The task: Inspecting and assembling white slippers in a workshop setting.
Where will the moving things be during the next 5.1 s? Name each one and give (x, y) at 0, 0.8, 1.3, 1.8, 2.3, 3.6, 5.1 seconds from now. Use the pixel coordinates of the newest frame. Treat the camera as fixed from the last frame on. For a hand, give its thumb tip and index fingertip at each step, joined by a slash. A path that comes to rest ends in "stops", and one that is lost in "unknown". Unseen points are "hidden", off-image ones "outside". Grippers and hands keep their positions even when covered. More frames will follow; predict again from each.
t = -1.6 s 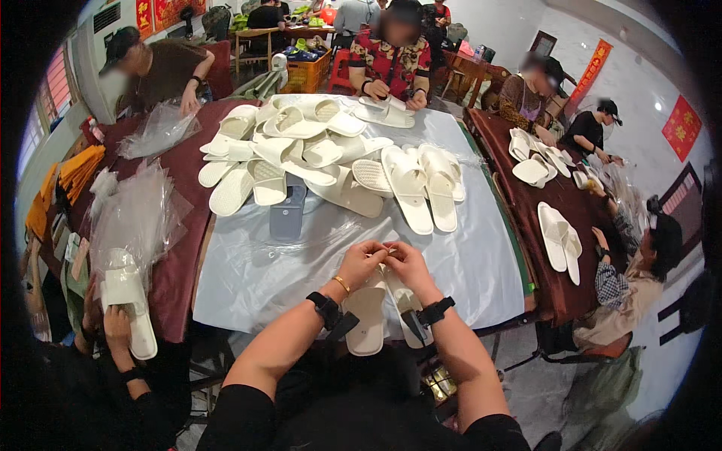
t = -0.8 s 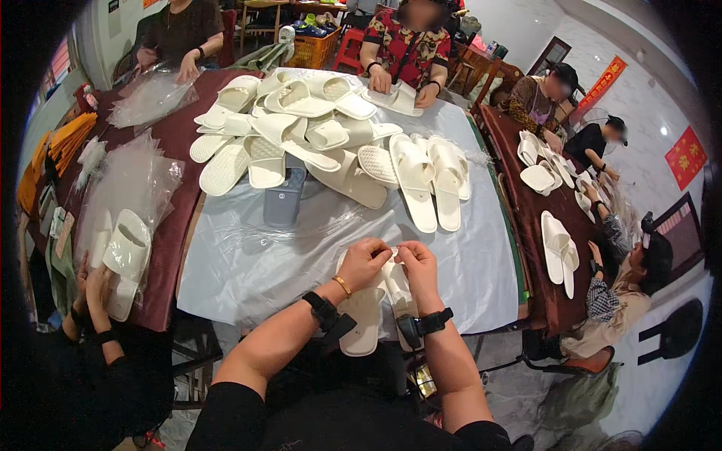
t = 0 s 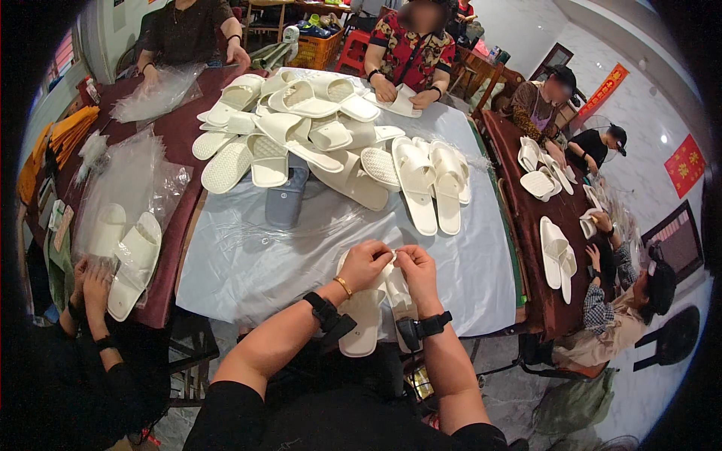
white slipper: (359, 309) (360, 308) (361, 306) (360, 307) (357, 308) (363, 293) (379, 155)
white slipper: (399, 300) (399, 299) (400, 298) (398, 299) (394, 298) (403, 272) (416, 149)
left hand: (389, 255)/(387, 253) (389, 254)/(386, 253) (388, 255)/(384, 254) (389, 257)/(387, 255) (389, 262)/(383, 259) (340, 245)/(331, 223) (327, 244)/(318, 220)
right hand: (401, 253)/(397, 251) (399, 252)/(396, 252) (393, 255)/(392, 256) (394, 255)/(392, 254) (388, 256)/(385, 255) (380, 289)/(393, 288) (534, 258)/(539, 254)

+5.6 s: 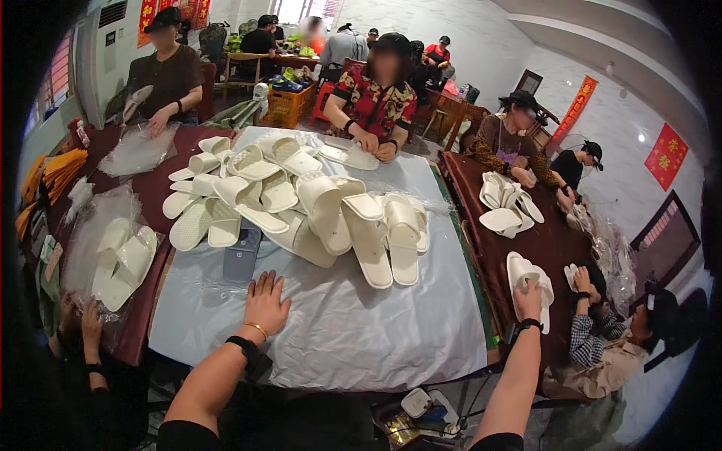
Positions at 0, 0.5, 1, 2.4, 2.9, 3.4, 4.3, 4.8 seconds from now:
white slipper: (520, 282) (515, 283) (437, 325) (319, 333) stops
white slipper: (541, 292) (537, 291) (472, 322) (359, 349) stops
thin clear plastic tie: hidden hidden hidden (316, 260) (322, 258) (362, 229) (372, 394) (371, 380)
right hand: (515, 288)/(529, 279) (511, 292)/(527, 288) (449, 338)/(465, 320) (323, 270)/(320, 266) (327, 269)/(328, 268) (366, 227)/(367, 229) (375, 392)/(375, 396) (373, 377)/(372, 383)

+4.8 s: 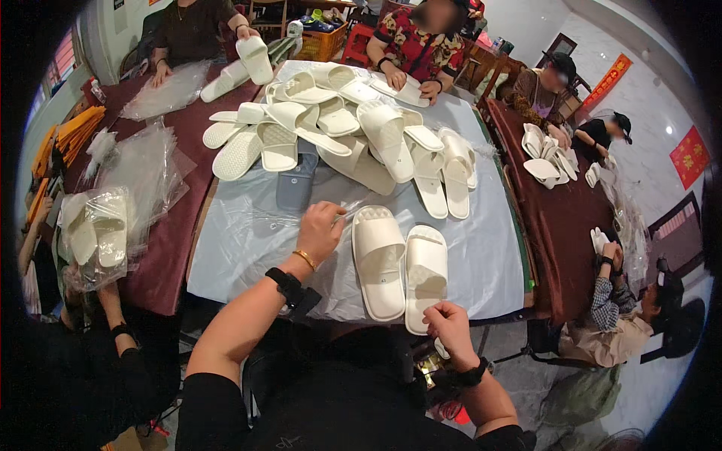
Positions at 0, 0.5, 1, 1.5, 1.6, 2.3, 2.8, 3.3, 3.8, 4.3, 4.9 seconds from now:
white slipper: (379, 262) (379, 262) (380, 264) (381, 266) (382, 265) (350, 277) stops
white slipper: (425, 277) (425, 277) (425, 277) (425, 277) (425, 277) (425, 277) (425, 277) (401, 281) (402, 278) stops
thin clear plastic tie: (425, 312) (418, 303) (391, 273) (388, 267) (389, 266) (393, 274) hidden hidden hidden hidden hidden
left hand: (342, 221)/(341, 214) (353, 222)/(351, 217) (382, 216)/(366, 217) (393, 223)/(381, 224) (390, 225)/(377, 224) (353, 214)/(346, 215) (397, 229)/(392, 227) (399, 240)/(394, 239) stops
right hand: (428, 309)/(426, 316) (422, 301)/(420, 308) (393, 270)/(392, 278) (391, 267)/(388, 273) (392, 268)/(389, 275) (398, 273)/(394, 277) (416, 279)/(419, 276) (401, 290)/(401, 288) (385, 292)/(394, 280) (373, 285)/(384, 273) (368, 278)/(379, 275)

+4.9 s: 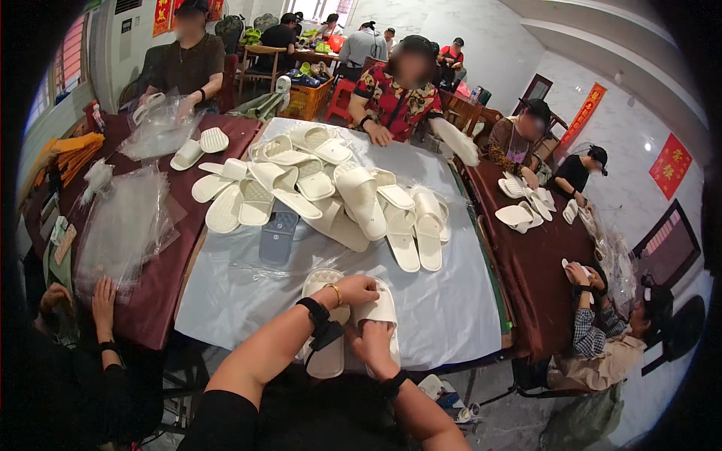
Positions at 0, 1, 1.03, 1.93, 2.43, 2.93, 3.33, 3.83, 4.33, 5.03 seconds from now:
right hand: (346, 329)/(357, 326) (348, 327)/(360, 325) (348, 327)/(360, 325) (348, 325)/(360, 325) (346, 325)/(360, 317) (369, 330)/(370, 323) (378, 342)/(373, 345) (401, 326)/(388, 320) (353, 328)/(366, 320) (354, 328)/(365, 326)

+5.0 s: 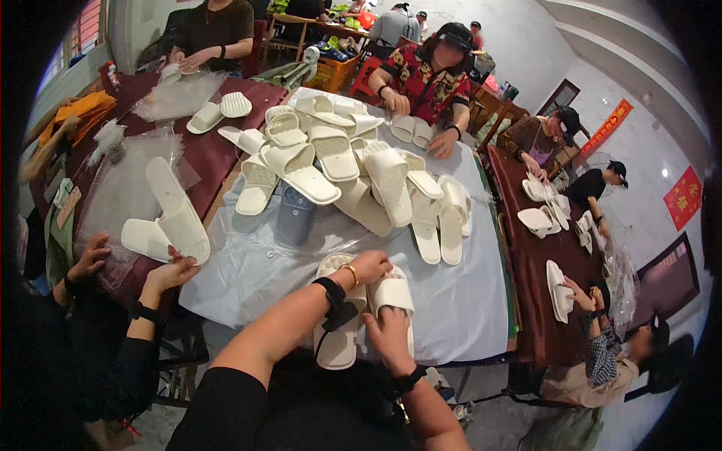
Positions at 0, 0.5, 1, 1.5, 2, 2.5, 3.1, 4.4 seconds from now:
left hand: (390, 270)/(386, 269) (389, 253)/(386, 258) (385, 254)/(387, 255) (386, 260)/(386, 257) (386, 262)/(386, 260) (392, 261)/(387, 259) (386, 263)/(383, 260) (389, 266)/(385, 262)
right hand: (368, 315)/(378, 314) (389, 266)/(392, 257) (394, 262)/(393, 259) (396, 261)/(395, 257) (391, 264)/(389, 261) (395, 262)/(395, 259) (389, 266)/(389, 267) (390, 260)/(387, 264)

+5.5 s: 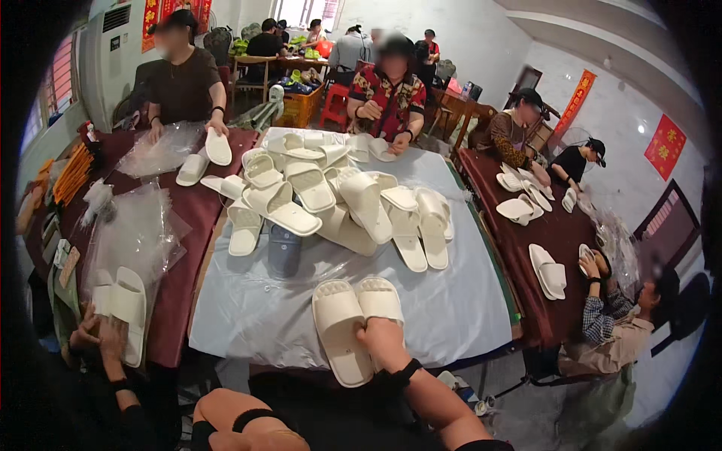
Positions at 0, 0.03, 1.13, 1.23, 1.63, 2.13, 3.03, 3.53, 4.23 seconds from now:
white slipper: (342, 331) (342, 332) (323, 177) stops
white slipper: (384, 318) (383, 318) (356, 166) stops
white slipper: (544, 271) (544, 271) (544, 271) (544, 271) (543, 271) (544, 274) (316, 329) (346, 335) (348, 332)
white slipper: (553, 277) (553, 277) (553, 277) (552, 277) (552, 280) (555, 284) (410, 322) (392, 332) (392, 332)
right hand: (354, 327)/(370, 332) (355, 326)/(370, 332) (537, 287)/(551, 287) (550, 292)/(562, 297) (554, 292)/(554, 297) (557, 298)/(556, 298) (448, 303)/(446, 300) (414, 271)/(419, 242) (443, 391)/(464, 244)

